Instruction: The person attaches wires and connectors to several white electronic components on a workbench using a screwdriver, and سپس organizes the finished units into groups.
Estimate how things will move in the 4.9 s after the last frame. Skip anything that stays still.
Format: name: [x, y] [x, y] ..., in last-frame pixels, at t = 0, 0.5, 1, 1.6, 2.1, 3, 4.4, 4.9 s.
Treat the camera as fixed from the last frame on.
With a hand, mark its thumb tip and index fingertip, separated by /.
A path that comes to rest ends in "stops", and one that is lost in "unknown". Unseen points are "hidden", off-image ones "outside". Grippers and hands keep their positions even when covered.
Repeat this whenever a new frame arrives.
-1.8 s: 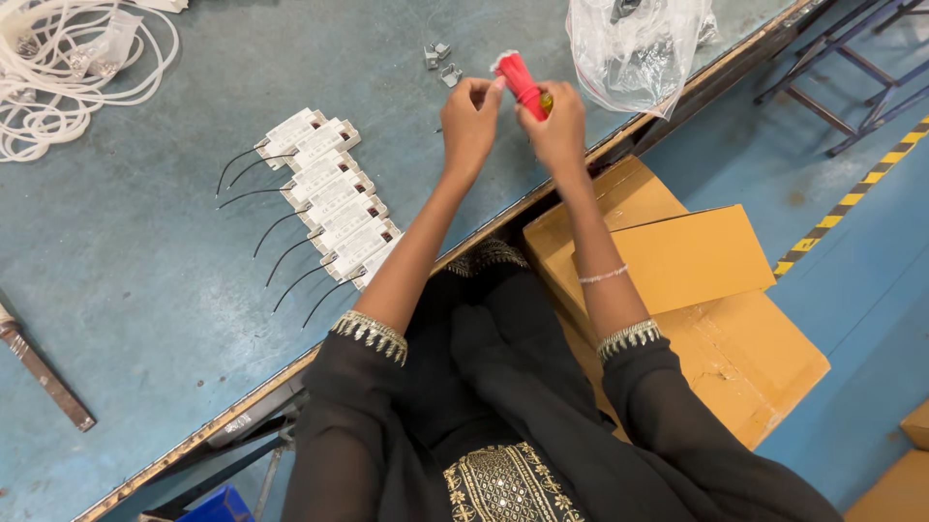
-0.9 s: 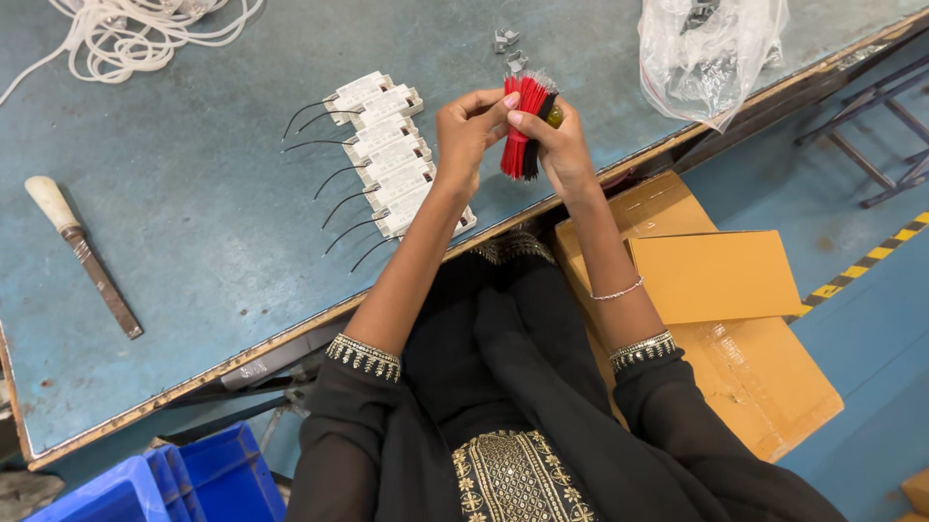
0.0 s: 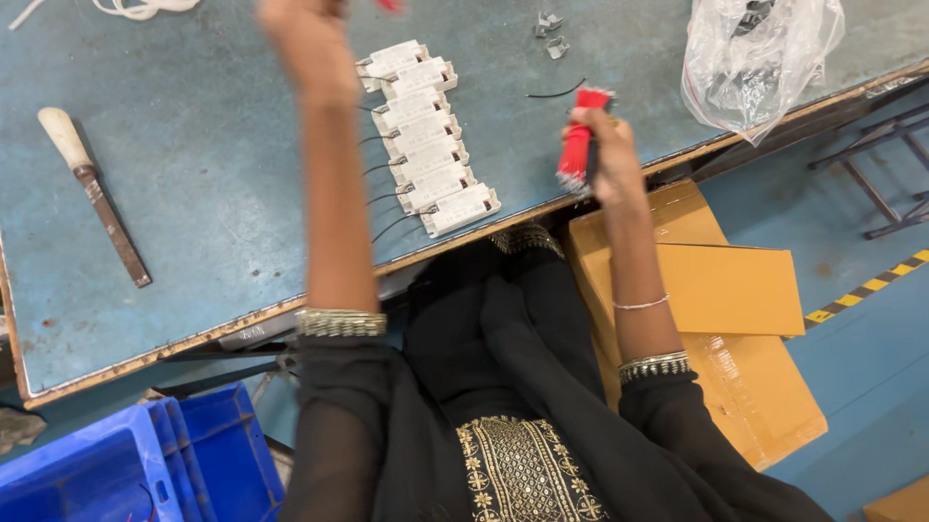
bundle of red and black wires: [582, 141] [585, 82] [564, 78] stops
yellow-handled screwdriver: [622, 74] [636, 61] [516, 153] [471, 176] [453, 186] [453, 182] [431, 150] [422, 157]
small bunch of red wires: [452, 127] [358, 197] [413, 199] [413, 210] [409, 211] [432, 197] [383, 172] [386, 174]
right hand: [579, 107]/[577, 113] [620, 41]/[619, 65] [565, 89]/[555, 156] [490, 120]/[506, 169] [462, 127]/[488, 170] [462, 119]/[488, 161] [436, 90]/[460, 133] [421, 95]/[448, 135]

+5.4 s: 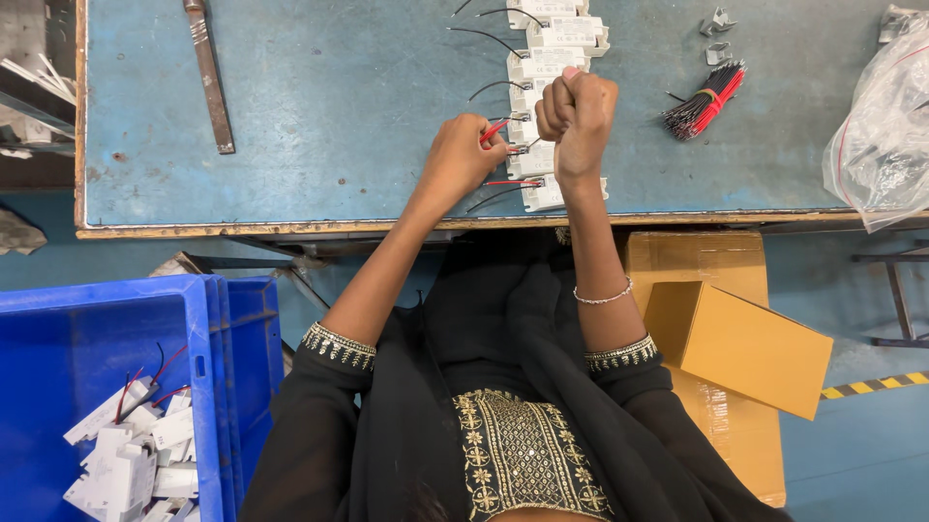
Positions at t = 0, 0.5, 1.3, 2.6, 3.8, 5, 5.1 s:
yellow-handled screwdriver: [549, 133] [548, 132] [569, 98] [568, 97] [561, 66] stops
small bunch of red wires: [493, 132] [508, 137] [525, 79] [517, 89] [506, 53] stops
left hand: [501, 147]/[493, 153] [511, 148]/[495, 142] [529, 76]/[515, 76] [518, 114]/[501, 121] [505, 72]/[491, 73] [515, 91]/[490, 90] [516, 91]/[492, 92]
right hand: [576, 66]/[580, 119] [575, 64]/[580, 117] [621, 29]/[610, 87] [605, 31]/[603, 84] [604, 7]/[603, 62] [606, 2]/[605, 55] [606, 1]/[604, 54]

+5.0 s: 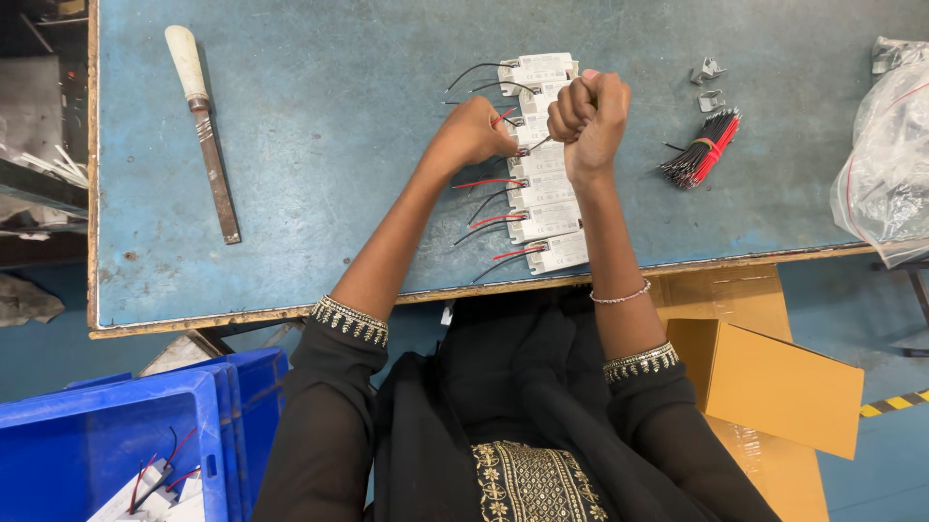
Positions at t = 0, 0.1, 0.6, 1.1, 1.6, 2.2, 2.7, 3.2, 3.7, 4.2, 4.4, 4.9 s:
yellow-handled screwdriver: [556, 132] [556, 132] [561, 135] [569, 104] [560, 105] [556, 105] [559, 101] [625, 54] [672, 53] [620, 266] [625, 233] [741, 164]
small bunch of red wires: [504, 117] [504, 117] [505, 131] [518, 92] hidden hidden hidden hidden hidden hidden hidden hidden
white driver module: [537, 71] [537, 71] [537, 71] [537, 71] [537, 71] [537, 71] [537, 71] [545, 67] [619, 51] [559, 275] [562, 241] [579, 203]
white driver module: [544, 97] [544, 97] [544, 97] [544, 97] [544, 97] [544, 97] [544, 97] [567, 92] [626, 69] [592, 306] [588, 270] [602, 236]
white driver module: [560, 252] [560, 252] [560, 252] [560, 252] [560, 252] [560, 252] [560, 252] [560, 252] [560, 252] [560, 252] [572, 203] [598, 162]
left hand: [511, 147]/[486, 149] [512, 147]/[488, 151] [510, 118]/[503, 136] [517, 92]/[509, 88] [512, 116]/[504, 119] [516, 123]/[508, 123] [521, 121]/[509, 120] [478, 51]/[462, 71] [466, 45]/[451, 68] [466, 39]/[455, 63] [461, 43]/[451, 66] [446, 32]/[438, 57]
right hand: [597, 70]/[600, 119] [597, 69]/[599, 118] [598, 78]/[598, 127] [613, 49]/[606, 101] [601, 48]/[600, 98] [593, 48]/[594, 96] [602, 42]/[602, 91] [594, 111]/[560, 44] [637, 101]/[645, 67] [612, 325]/[571, 248] [609, 289]/[578, 213] [694, 153]/[716, 155]

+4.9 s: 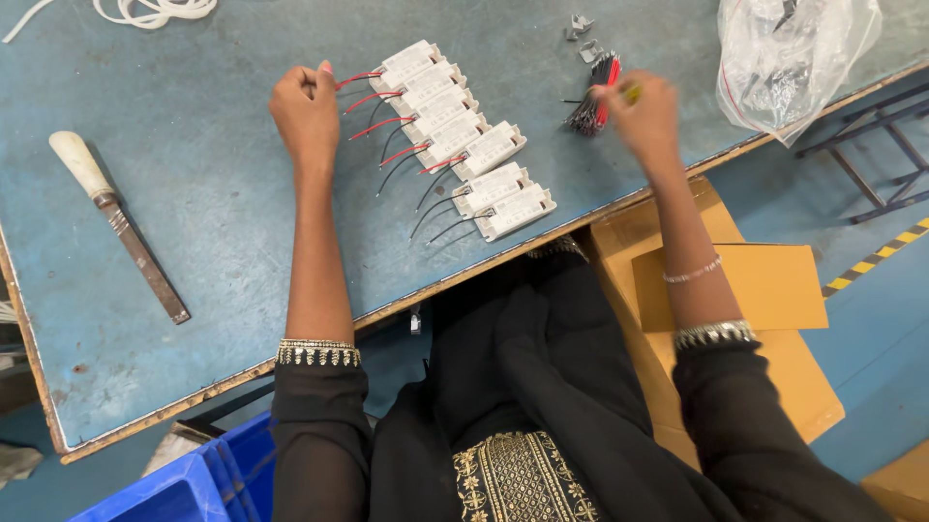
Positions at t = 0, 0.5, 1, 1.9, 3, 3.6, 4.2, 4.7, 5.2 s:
yellow-handled screwdriver: [633, 99] [634, 132] [638, 144] [573, 213] [542, 154] [531, 170] [524, 175] stops
short red wire: hidden hidden hidden [571, 146] [495, 169] [466, 205] [474, 207] [475, 207] [485, 205]
short red wire: hidden hidden hidden [544, 115] [476, 154] [447, 197] [451, 190] [460, 186] [473, 183]
left hand: [324, 66]/[327, 91] [382, 22]/[375, 34] [587, 129]/[609, 105] [532, 157]/[538, 146] [474, 168]/[463, 160] [472, 199]/[462, 200] [472, 204]/[463, 207] stops
right hand: [589, 103]/[610, 98] [602, 113]/[607, 120] [612, 120]/[616, 127] [554, 189]/[553, 202] [590, 97]/[558, 150] [574, 108]/[550, 159] [556, 109]/[544, 157] stops

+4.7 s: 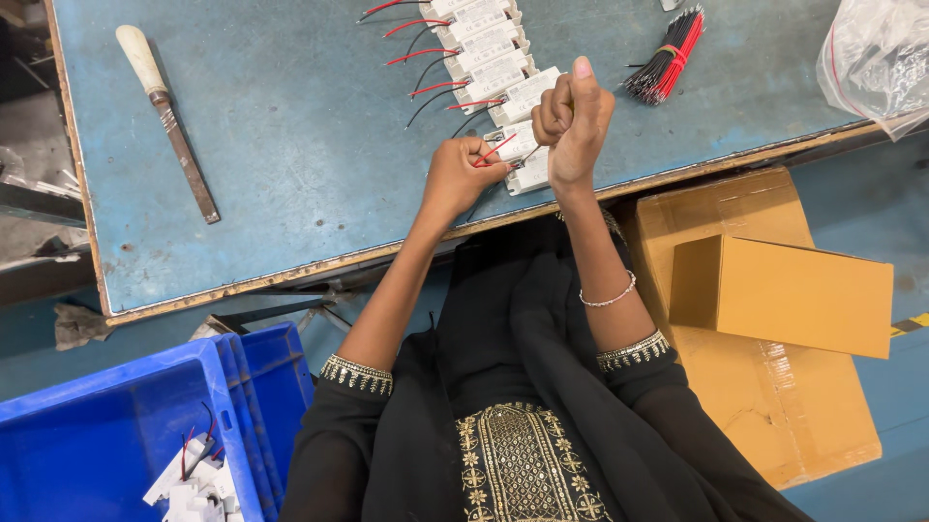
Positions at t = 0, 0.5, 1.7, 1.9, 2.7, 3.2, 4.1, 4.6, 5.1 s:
yellow-handled screwdriver: [549, 138] [550, 138] [538, 116] [536, 117] [536, 117] [608, 98] [532, 162] [666, 86] [785, 39]
white driver module: [514, 142] [514, 142] [514, 142] [514, 142] [514, 142] [514, 142] [516, 138] [547, 148] [547, 148]
short red wire: [495, 148] [509, 146] [494, 140] [494, 141] [501, 138] [495, 143] [469, 149] [493, 145] [483, 157]
left hand: [507, 168]/[496, 171] [513, 168]/[502, 167] [489, 141]/[481, 141] [489, 143]/[482, 145] [498, 144]/[490, 151] [499, 143]/[491, 144] [482, 143]/[479, 147] [478, 140]/[478, 141] [460, 181]/[458, 180]
right hand: [590, 68]/[576, 123] [590, 61]/[580, 118] [577, 36]/[563, 91] [565, 42]/[557, 97] [559, 47]/[558, 101] [567, 78]/[573, 116] [514, 170]/[513, 123] [632, 93]/[647, 63] [695, 9]/outside

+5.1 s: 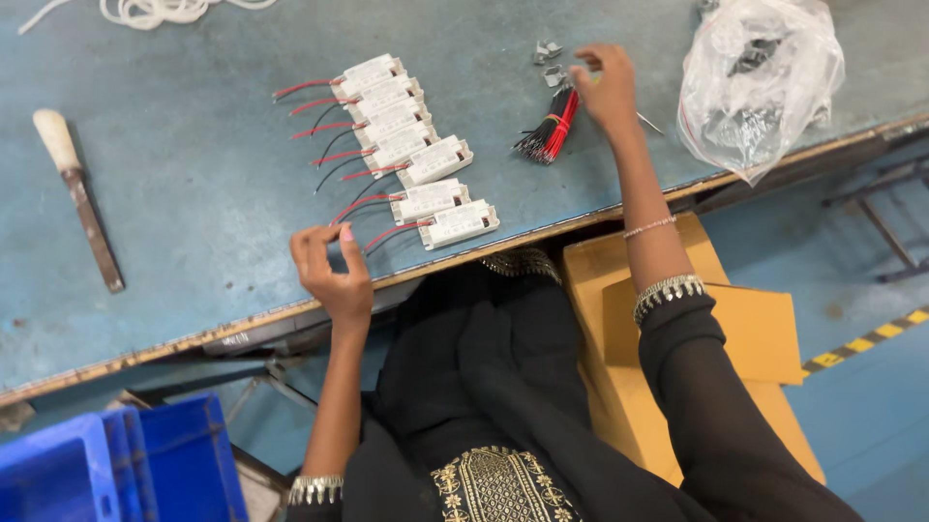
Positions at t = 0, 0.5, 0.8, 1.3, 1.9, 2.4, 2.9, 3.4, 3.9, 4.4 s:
short red wire: [393, 232] [393, 232] [393, 232] [393, 232] [430, 221] [437, 237] [427, 236] [421, 233] [427, 238] [433, 242]
small grey plastic cap: [555, 75] [551, 68] [527, 150] [545, 154] [543, 166] [459, 222] [446, 226] stops
left hand: [347, 229]/[345, 228] [368, 230]/[363, 230] [367, 228]/[362, 228] [415, 239]/[407, 231] [428, 231]/[426, 223] [435, 246]/[433, 239] [434, 243]/[428, 240] [436, 235]/[425, 228] [461, 243]/[444, 229] [455, 246]/[443, 231]
right hand: [576, 77]/[582, 57] [544, 70]/[532, 58] [530, 159]/[515, 140] [541, 158]/[538, 144] [542, 172]/[539, 156] [470, 233]/[458, 211] [454, 233]/[437, 218] [457, 233]/[442, 221] [464, 248]/[457, 219] [462, 248]/[455, 220]

